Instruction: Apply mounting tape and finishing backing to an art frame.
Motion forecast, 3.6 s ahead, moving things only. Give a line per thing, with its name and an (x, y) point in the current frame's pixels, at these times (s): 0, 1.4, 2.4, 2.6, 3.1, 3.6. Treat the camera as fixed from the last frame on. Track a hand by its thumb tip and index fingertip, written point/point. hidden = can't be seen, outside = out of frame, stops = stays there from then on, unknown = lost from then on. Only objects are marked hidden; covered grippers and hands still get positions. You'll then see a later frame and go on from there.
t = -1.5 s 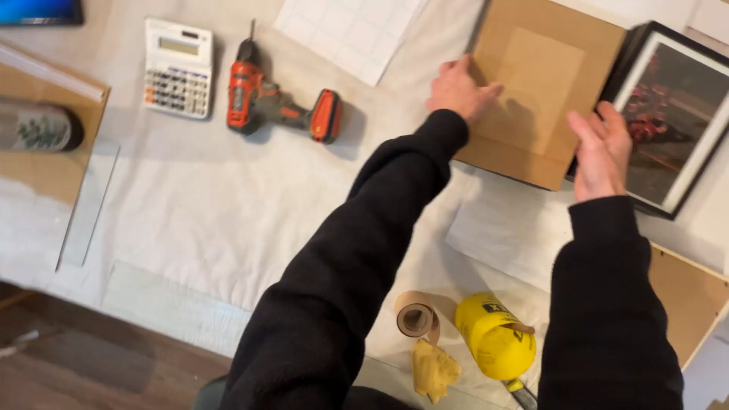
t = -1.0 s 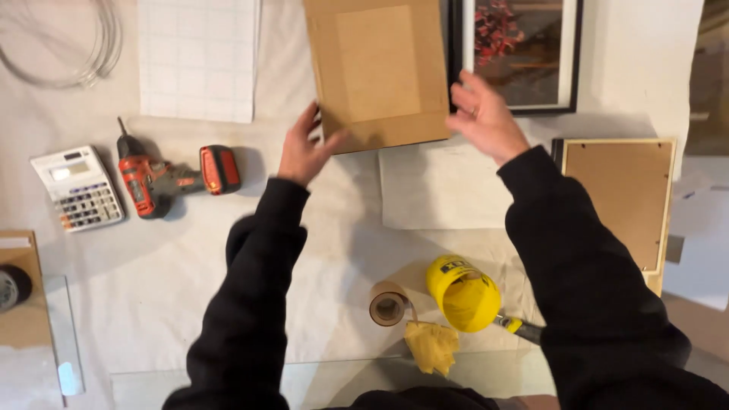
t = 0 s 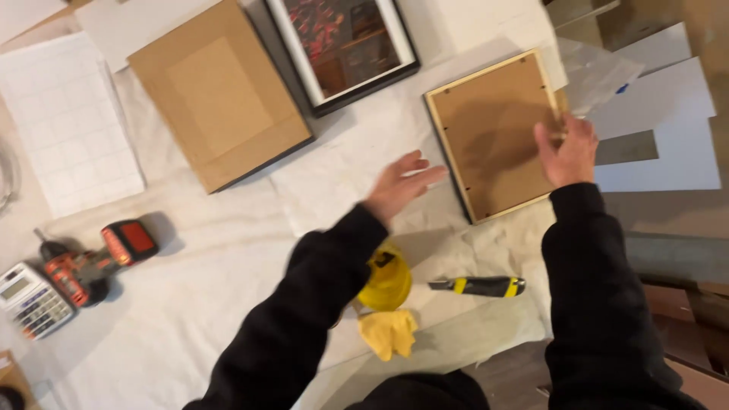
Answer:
light wood frame with brown backing board: (497, 134) outside (229, 363) (226, 400) stops
roll of brown paper tape: (328, 327) (328, 327) (328, 327) (328, 327) (328, 327) (332, 385)
left hand: (437, 173)/(417, 153) outside (262, 377)/(266, 367) outside/(257, 393) (341, 361)/(297, 343) (337, 402)/(312, 375)
right hand: (534, 130)/(556, 114) (196, 393)/(172, 367) (217, 348)/(209, 312) (207, 388)/(192, 362) outside outside

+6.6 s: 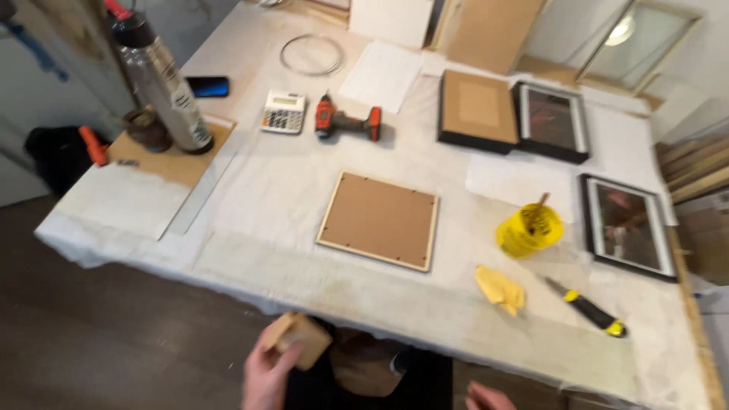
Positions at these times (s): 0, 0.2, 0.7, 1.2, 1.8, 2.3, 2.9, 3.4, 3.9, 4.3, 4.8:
roll of brown paper tape: (298, 339) (362, 338) (384, 302) (433, 268) (393, 251) (392, 252) (394, 251) (392, 251) (395, 253) (408, 256) (421, 260)
left hand: (298, 345)/(290, 316) (363, 340)/(359, 309) (369, 306)/(372, 292) (340, 269)/(325, 244) (340, 268)/(333, 236) (340, 270)/(339, 252) stops
right hand: (459, 388)/(470, 372) (393, 388)/(426, 331) (379, 326)/(396, 288) (424, 287)/(440, 265) (391, 274)/(399, 243) (392, 273)/(398, 244) (395, 274)/(401, 247) (394, 275)/(401, 248) (397, 276)/(405, 251) (409, 280)/(418, 256) (422, 284)/(432, 260)

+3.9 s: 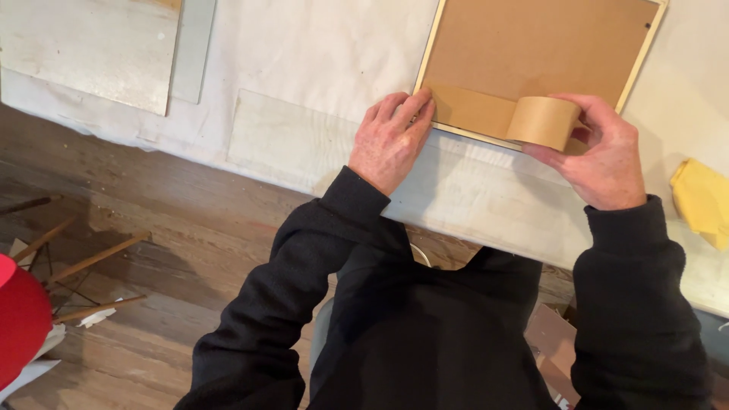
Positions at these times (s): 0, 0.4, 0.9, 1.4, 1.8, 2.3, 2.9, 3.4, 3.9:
roll of brown paper tape: (542, 123) (562, 126) (582, 132) (586, 133) (656, 150) (673, 158) (662, 172) stops
left hand: (425, 124)/(430, 101) (425, 125)/(433, 102) (422, 126)/(429, 101) (420, 127)/(431, 101) (433, 124)/(440, 107) (440, 124)/(445, 108) (448, 117)/(431, 111) (540, 161)/(563, 147) (554, 182)/(578, 143)
right hand: (526, 148)/(551, 100) (545, 152)/(573, 109) (565, 158)/(597, 116) (569, 160)/(604, 118) (632, 176)/(670, 137) (649, 180)/(688, 145) (575, 155)/(582, 155) (580, 154)/(593, 155) (611, 134)/(625, 127)

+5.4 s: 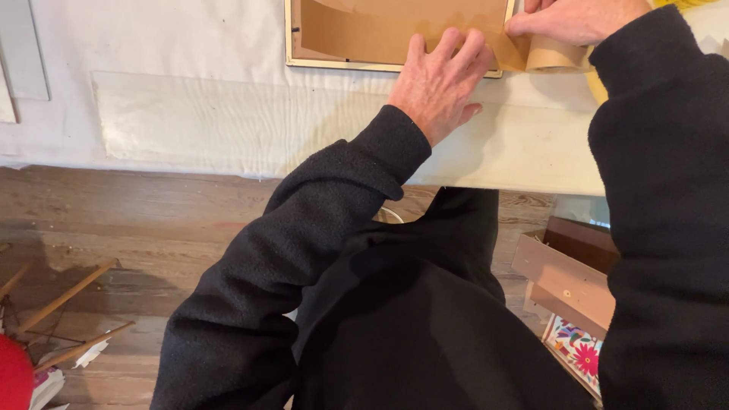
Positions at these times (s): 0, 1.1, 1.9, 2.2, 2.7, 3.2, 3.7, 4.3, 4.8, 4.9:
roll of brown paper tape: (555, 55) (555, 55) (555, 55) (555, 55) (567, 46) (594, 47) (593, 48) (649, 20) stops
strip of brown paper tape: hidden hidden hidden hidden hidden hidden (479, 222) (512, 206) (526, 197) (525, 195)
left hand: (471, 106)/(476, 50) (472, 106)/(475, 50) (471, 106)/(473, 47) (473, 99)/(479, 42) (486, 82)/(506, 28) (506, 83)/(502, 45) (518, 189)/(519, 166) (533, 170)/(536, 148) (558, 146)/(564, 118) (557, 141)/(563, 117)
right hand: (509, 31)/(526, 22) (505, 35)/(531, 17) (500, 32)/(522, 13) (501, 30)/(525, 12) (550, 57)/(608, 17) (590, 44)/(615, 13) (571, 57)/(594, 21) (551, 169)/(579, 135) (569, 146)/(586, 121) (571, 140)/(582, 118)

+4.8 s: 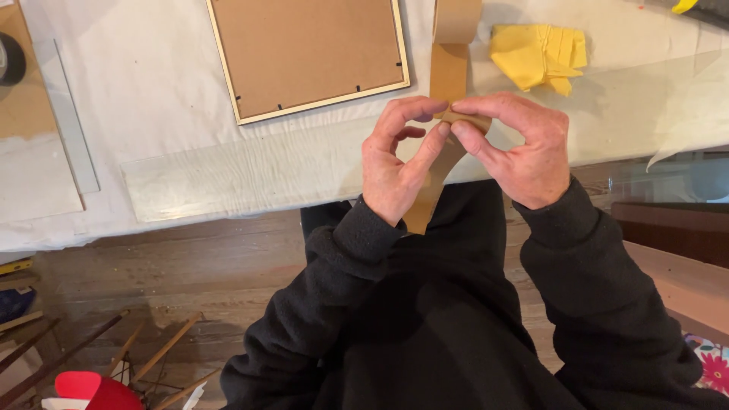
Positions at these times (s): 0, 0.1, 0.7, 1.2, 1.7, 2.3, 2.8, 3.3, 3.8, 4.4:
strip of brown paper tape: (433, 180) (434, 178) (446, 157) (447, 155) (445, 155) (444, 155) (444, 153) (447, 144) stops
left hand: (446, 130)/(441, 105) (445, 125)/(443, 104) (456, 106)/(447, 87) (455, 104)/(446, 85) (453, 108)/(445, 88) (451, 104)/(441, 85) (446, 92)/(444, 86) (435, 84)/(434, 80) (432, 81)/(432, 78) (438, 85)/(438, 81)
right hand: (456, 127)/(459, 102) (456, 122)/(458, 101) (471, 83)/(466, 77) (468, 79)/(464, 73) (464, 76)/(461, 74) (464, 85)/(463, 78) (464, 85)/(465, 76) (470, 82)/(470, 74) (471, 82)/(481, 65) (476, 71)/(477, 65)

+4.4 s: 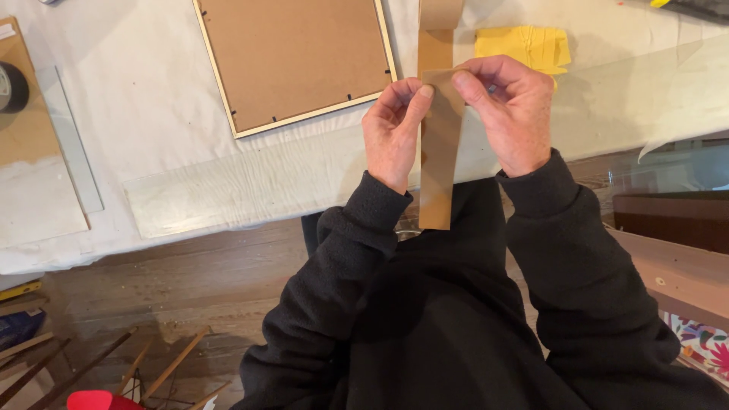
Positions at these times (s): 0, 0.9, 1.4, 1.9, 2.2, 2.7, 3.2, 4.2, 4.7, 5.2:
strip of brown paper tape: (440, 150) (437, 152) (433, 158) (434, 149) (433, 149) (435, 143) (433, 156) (433, 167) stops
left hand: (424, 93)/(424, 89) (432, 94)/(431, 94) (438, 98)/(435, 94) (425, 90)/(423, 87) (423, 91)/(422, 87) (416, 86)/(416, 82) (441, 97)/(437, 92) (444, 95)/(435, 86) (408, 100)/(404, 87) (440, 106)/(438, 98)
right hand: (458, 78)/(459, 72) (474, 76)/(467, 69) (466, 79)/(465, 76) (502, 69)/(492, 65) (447, 83)/(446, 62) (457, 80)/(463, 69) (459, 79)/(460, 74) (453, 92)/(455, 84) (463, 92)/(466, 87) (459, 108)/(468, 98)

